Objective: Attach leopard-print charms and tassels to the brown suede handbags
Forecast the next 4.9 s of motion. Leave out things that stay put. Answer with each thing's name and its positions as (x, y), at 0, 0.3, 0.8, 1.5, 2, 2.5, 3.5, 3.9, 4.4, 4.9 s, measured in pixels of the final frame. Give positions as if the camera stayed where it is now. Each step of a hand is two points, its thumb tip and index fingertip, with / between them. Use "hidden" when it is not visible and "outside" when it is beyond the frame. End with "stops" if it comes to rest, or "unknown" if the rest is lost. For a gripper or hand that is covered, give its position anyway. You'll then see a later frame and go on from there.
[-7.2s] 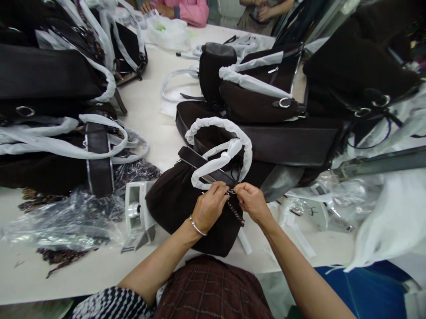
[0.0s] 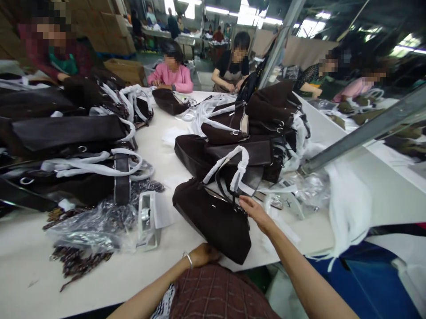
brown suede handbag with wrapped handles: (213, 220) (213, 219) (203, 234) (214, 235) (214, 235) (216, 233) (203, 230) stops
leopard-print charm with ring and tassel: hidden hidden hidden hidden hidden (87, 263) (204, 214) (203, 212) (188, 219) (183, 229)
right hand: (241, 202)/(239, 198) (242, 211)/(241, 208) (233, 207)/(231, 207) (222, 205)/(223, 205) (222, 204)/(224, 206) (220, 206)/(224, 202) (201, 221)/(197, 221) (201, 217)/(201, 220) (192, 218)/(194, 215) (192, 220)/(190, 221)

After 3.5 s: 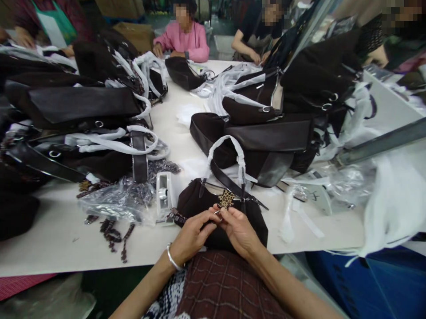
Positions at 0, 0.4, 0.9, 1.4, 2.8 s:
leopard-print charm with ring and tassel: (225, 201) (223, 199) (208, 204) (202, 213) (205, 213)
left hand: (216, 225)/(220, 221) (206, 220)/(211, 215) (205, 210)/(205, 220) (204, 208)/(207, 217) (203, 205)/(206, 210)
right hand: (223, 208)/(217, 207) (222, 204)/(221, 206) (213, 204)/(213, 201) stops

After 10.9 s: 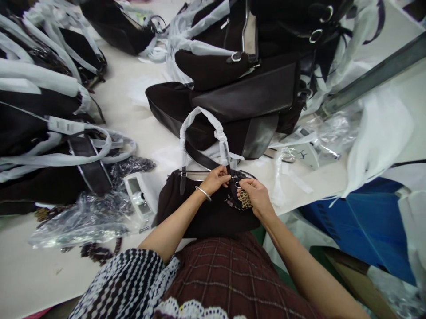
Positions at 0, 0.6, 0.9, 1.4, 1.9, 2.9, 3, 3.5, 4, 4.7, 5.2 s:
leopard-print charm with ring and tassel: (244, 198) (237, 198) (236, 198) (234, 198) (228, 197) (231, 196) (231, 195) (230, 195) (229, 196) (229, 195) (228, 198)
left hand: (233, 177)/(227, 178) (229, 179)/(223, 181) (228, 178)/(223, 180) (227, 181)/(225, 181) (225, 180)/(224, 180) (226, 182)/(224, 183) (226, 183)/(225, 183) (228, 182)/(228, 186) (230, 182)/(228, 186) (226, 183)/(225, 187) (226, 183)/(226, 187)
right hand: (239, 182)/(242, 183) (235, 181)/(237, 182) (236, 181)/(236, 182) (233, 181)/(235, 183) (232, 182)/(234, 183) (235, 179)/(236, 182) (236, 179)/(237, 181) (234, 178)/(234, 183) (233, 183)/(236, 189) (235, 183)/(238, 191) (231, 186)/(235, 193)

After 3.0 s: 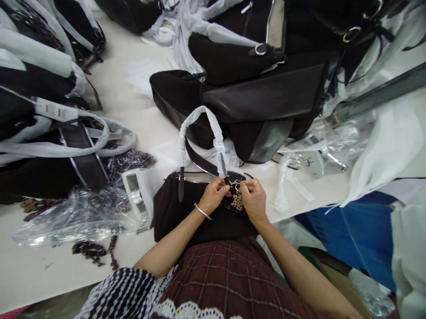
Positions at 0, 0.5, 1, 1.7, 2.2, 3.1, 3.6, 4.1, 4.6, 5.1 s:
leopard-print charm with ring and tassel: (237, 200) (236, 201) (236, 202) (235, 200) (233, 203) (231, 212) (224, 204) (226, 199) (234, 201) (234, 201)
white wrapping strip: (281, 190) (281, 190) (281, 190) (281, 190) (281, 190) (281, 190) (281, 190) (289, 177) (309, 167) hidden
left hand: (232, 186)/(230, 186) (235, 186)/(233, 189) (237, 187)/(233, 190) (232, 187)/(230, 191) (232, 187)/(231, 191) (232, 204)/(228, 201) (221, 196)/(224, 193) (228, 198)/(226, 193) (283, 210)/(277, 190) (250, 227)/(246, 235)
right hand: (242, 183)/(243, 185) (241, 183)/(239, 187) (241, 189)/(242, 194) (241, 188)/(244, 196) (237, 190)/(240, 198) (236, 209)/(239, 205) (217, 235)/(212, 229) (291, 179)/(297, 183) (311, 168)/(308, 171) unknown

